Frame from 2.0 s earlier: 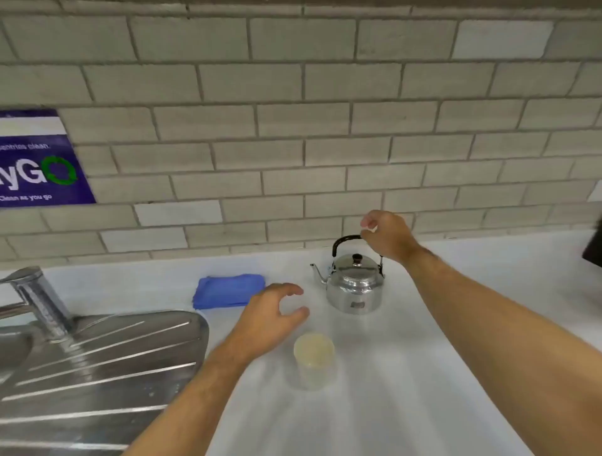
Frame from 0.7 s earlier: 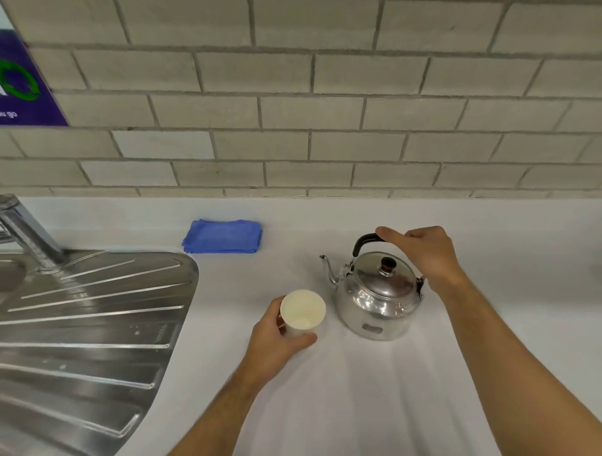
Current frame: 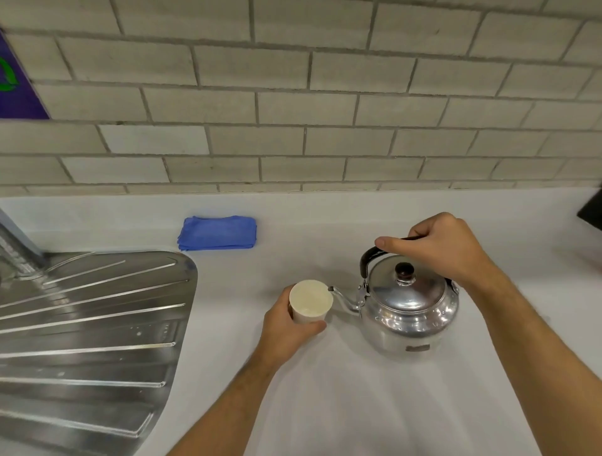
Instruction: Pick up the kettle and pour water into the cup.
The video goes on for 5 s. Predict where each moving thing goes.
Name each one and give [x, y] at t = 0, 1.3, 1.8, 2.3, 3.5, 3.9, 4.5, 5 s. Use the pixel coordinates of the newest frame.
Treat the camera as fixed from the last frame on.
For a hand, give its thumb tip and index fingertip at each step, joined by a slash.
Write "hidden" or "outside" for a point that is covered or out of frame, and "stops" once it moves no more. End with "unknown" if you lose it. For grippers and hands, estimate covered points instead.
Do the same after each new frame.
silver kettle with black handle: [407, 306] [419, 300] [419, 297] [419, 294] [411, 304] [401, 297] [372, 237] [364, 229]
right hand: [377, 243]/[430, 258] [367, 247]/[420, 250] [362, 245]/[415, 248] [361, 244]/[414, 244] [377, 248]/[434, 249] [392, 233]/[442, 245] [368, 185]/[403, 198] [360, 175]/[388, 192]

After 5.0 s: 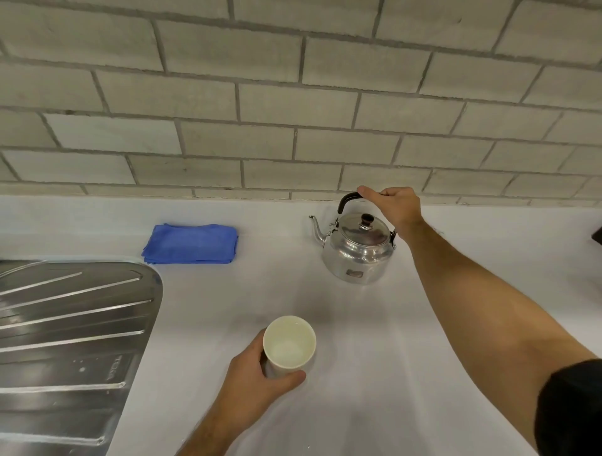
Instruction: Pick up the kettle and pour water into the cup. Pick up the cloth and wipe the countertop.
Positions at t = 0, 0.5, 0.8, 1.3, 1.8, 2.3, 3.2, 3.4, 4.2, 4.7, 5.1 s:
folded blue cloth: [191, 243] [191, 243] [191, 243] [191, 241] [187, 232] [186, 307] [189, 389] [185, 397] [196, 376] outside outside
left hand: [306, 380]/[291, 333] [246, 351]/[253, 315] [180, 280]/[177, 271] [158, 250]/[150, 259] [147, 232]/[140, 239] [149, 337]/[161, 315] [206, 377]/[219, 340] [202, 385]/[211, 344] [216, 363]/[215, 327] outside/[172, 433] outside/[271, 406]
right hand: [358, 188]/[389, 210] [354, 188]/[353, 184] [263, 229]/[265, 229] [222, 248]/[234, 248] [220, 229]/[225, 228] [237, 276]/[207, 273] [344, 396]/[352, 362] [322, 418]/[344, 365] [321, 416]/[343, 364] [321, 419]/[342, 367] [333, 405]/[342, 366]

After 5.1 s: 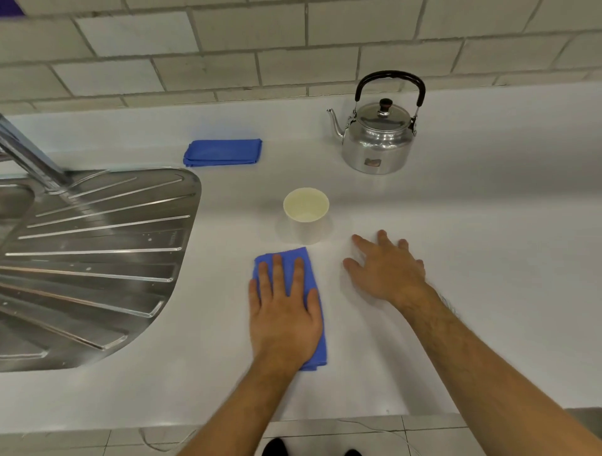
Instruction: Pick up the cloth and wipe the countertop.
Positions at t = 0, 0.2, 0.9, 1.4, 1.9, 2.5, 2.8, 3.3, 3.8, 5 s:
folded blue cloth: [290, 308] [334, 301] [380, 291] [364, 228] [426, 248] [447, 240] [453, 308] [257, 278] [234, 249] [330, 177]
left hand: [313, 290]/[293, 256] [358, 285]/[344, 251] [272, 264]/[278, 247] [260, 252]/[251, 224] [260, 253]/[251, 224] [259, 250]/[252, 224] [260, 252]/[249, 224] [220, 259]/[216, 227] [252, 247]/[245, 224] [330, 193]/[346, 179]
right hand: [346, 258]/[356, 235] [373, 246]/[362, 230] [345, 276]/[372, 249] [346, 222]/[354, 200] [410, 240]/[413, 216] [432, 237]/[431, 212] [426, 291]/[446, 266] [225, 274]/[241, 237] [265, 236]/[243, 248] [369, 214]/[368, 190]

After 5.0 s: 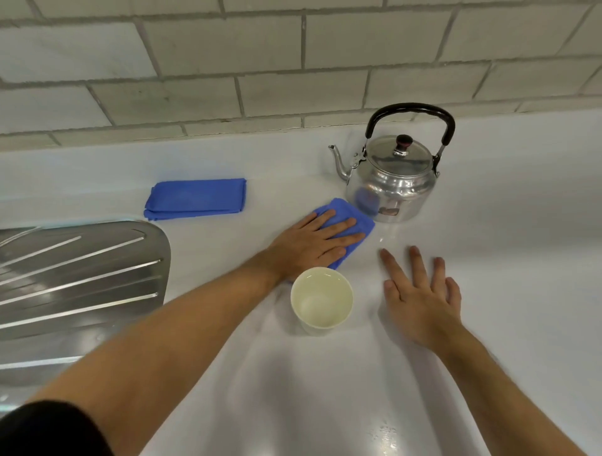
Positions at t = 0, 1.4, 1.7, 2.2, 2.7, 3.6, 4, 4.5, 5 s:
folded blue cloth: [337, 230] [290, 441] [353, 408] [369, 376] [346, 262] [380, 263] [432, 330] [303, 434] [263, 428]
left hand: [338, 252]/[357, 231] [328, 439]/[326, 374] [398, 409]/[393, 362] [231, 334]/[241, 310] [241, 309]/[236, 272] [237, 309]/[237, 272] [238, 314]/[232, 280] [228, 395]/[234, 386] [257, 422]/[228, 417]
right hand: [391, 281]/[387, 248] [417, 348]/[395, 354] [389, 371]/[368, 382] [338, 375]/[363, 327] [339, 269]/[323, 245] [371, 271]/[354, 242] [405, 331]/[410, 290] [263, 439]/[277, 373] [239, 366]/[229, 349]

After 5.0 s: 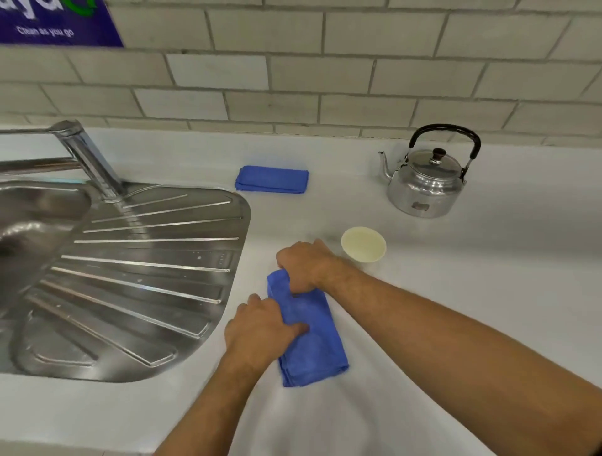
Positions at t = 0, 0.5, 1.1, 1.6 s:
folded blue cloth: [308, 328] [277, 258] [269, 166] [272, 173]
left hand: [306, 318]/[285, 316] [274, 287]/[267, 280] [232, 174]/[229, 161] [243, 178]/[245, 170]
right hand: [296, 286]/[290, 275] [276, 230]/[276, 220] [305, 170]/[310, 157] [299, 188]/[300, 174]

